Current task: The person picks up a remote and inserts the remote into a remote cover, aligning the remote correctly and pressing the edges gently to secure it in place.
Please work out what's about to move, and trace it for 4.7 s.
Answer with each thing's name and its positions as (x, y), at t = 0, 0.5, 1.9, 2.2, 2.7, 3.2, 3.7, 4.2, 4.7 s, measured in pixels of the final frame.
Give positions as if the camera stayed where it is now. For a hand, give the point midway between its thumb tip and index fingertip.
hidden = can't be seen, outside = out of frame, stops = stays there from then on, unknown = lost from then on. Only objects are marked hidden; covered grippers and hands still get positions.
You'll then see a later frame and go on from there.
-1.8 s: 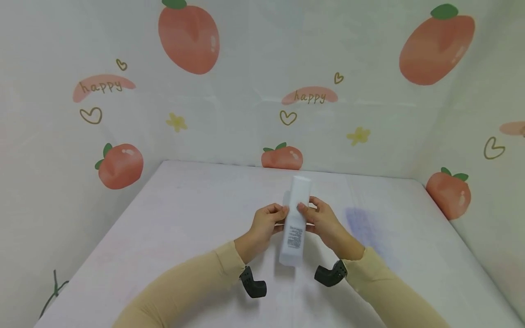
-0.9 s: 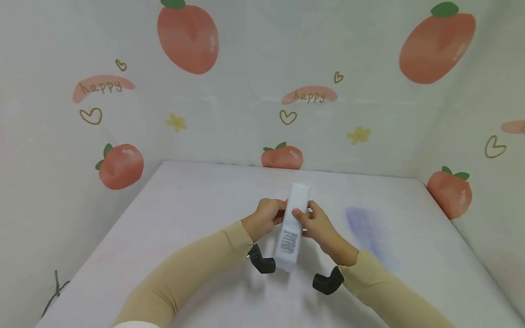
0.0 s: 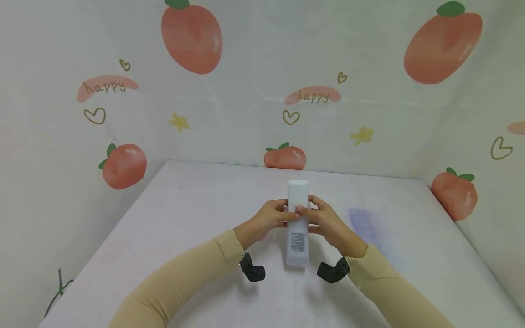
left hand: (296, 211) (291, 200) (295, 211) (294, 203) (291, 204) (292, 209) (288, 205) (288, 203) (292, 206)

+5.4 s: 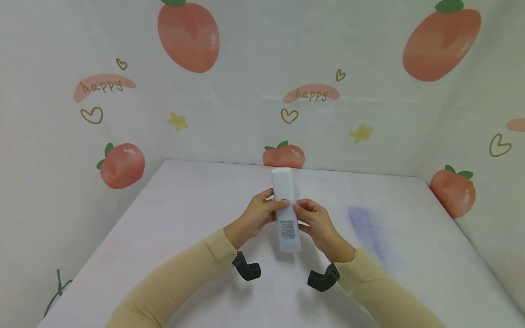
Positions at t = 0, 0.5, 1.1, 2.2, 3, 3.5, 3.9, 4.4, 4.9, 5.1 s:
white remote in translucent cover: (285, 210) (288, 209) (286, 216) (295, 217) (294, 222) (298, 226) (297, 223) (294, 221) (289, 212) (289, 213)
left hand: (285, 196) (289, 197) (287, 202) (287, 207) (289, 198) (289, 209) (293, 207) (294, 206) (291, 198) (291, 199)

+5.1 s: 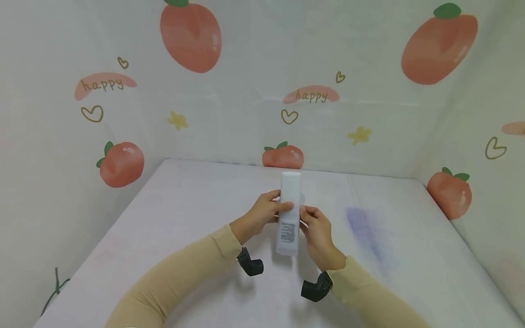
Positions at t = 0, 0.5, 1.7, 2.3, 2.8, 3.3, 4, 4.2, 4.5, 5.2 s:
white remote in translucent cover: (289, 213) (291, 216) (298, 219) (295, 221) (292, 219) (296, 213) (292, 213) (289, 214) (288, 212) (292, 223)
left hand: (290, 199) (294, 204) (286, 210) (287, 203) (284, 194) (290, 195) (291, 200) (289, 197) (291, 196) (297, 207)
right hand: (298, 207) (300, 202) (301, 201) (297, 202) (292, 200) (297, 195) (301, 198) (295, 206) (298, 204) (300, 201)

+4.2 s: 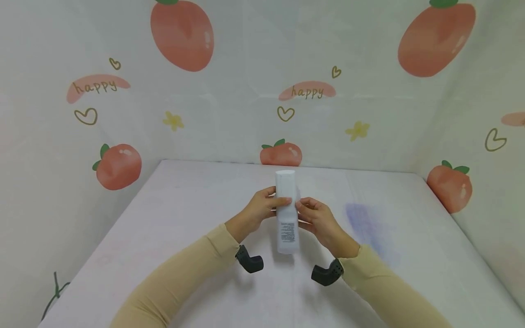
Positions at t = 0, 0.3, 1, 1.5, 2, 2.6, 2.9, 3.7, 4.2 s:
white remote in translucent cover: (287, 212) (286, 211) (290, 221) (290, 215) (293, 222) (296, 220) (293, 219) (292, 208) (292, 213)
left hand: (287, 195) (288, 195) (295, 206) (294, 202) (293, 206) (288, 212) (286, 203) (285, 189) (287, 196)
right hand: (293, 204) (295, 202) (298, 199) (296, 192) (294, 197) (295, 200) (294, 200) (293, 191) (294, 189)

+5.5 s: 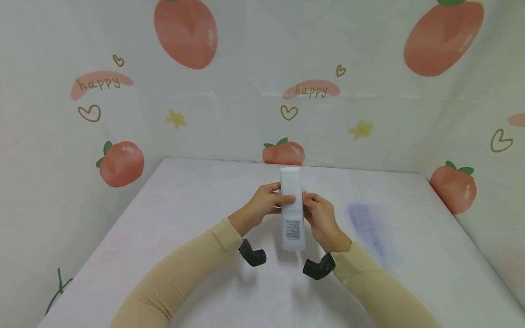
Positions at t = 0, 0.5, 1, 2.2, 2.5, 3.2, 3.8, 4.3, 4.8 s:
white remote in translucent cover: (292, 209) (292, 223) (286, 214) (298, 215) (297, 215) (290, 217) stops
left hand: (292, 194) (293, 208) (287, 201) (290, 208) (288, 202) (286, 193) (291, 195) (287, 196) (292, 196)
right hand: (301, 195) (299, 198) (297, 193) (299, 197) (298, 197) (291, 201) (291, 201) (303, 190) (297, 203)

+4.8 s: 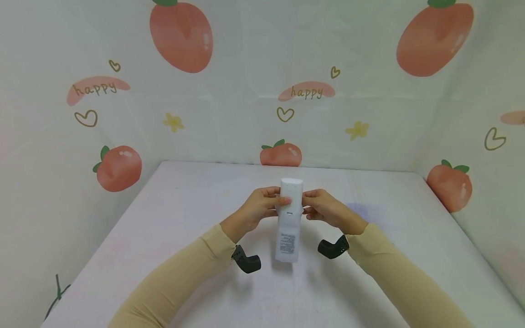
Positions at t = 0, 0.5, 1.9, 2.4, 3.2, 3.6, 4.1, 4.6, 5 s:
white remote in translucent cover: (289, 220) (288, 219) (286, 230) (293, 227) (293, 225) (298, 222) stops
left hand: (288, 197) (288, 198) (289, 207) (290, 201) (287, 199) (275, 184) (286, 192) (287, 193) (286, 197)
right hand: (294, 204) (294, 204) (303, 193) (298, 184) (296, 192) (301, 189) stops

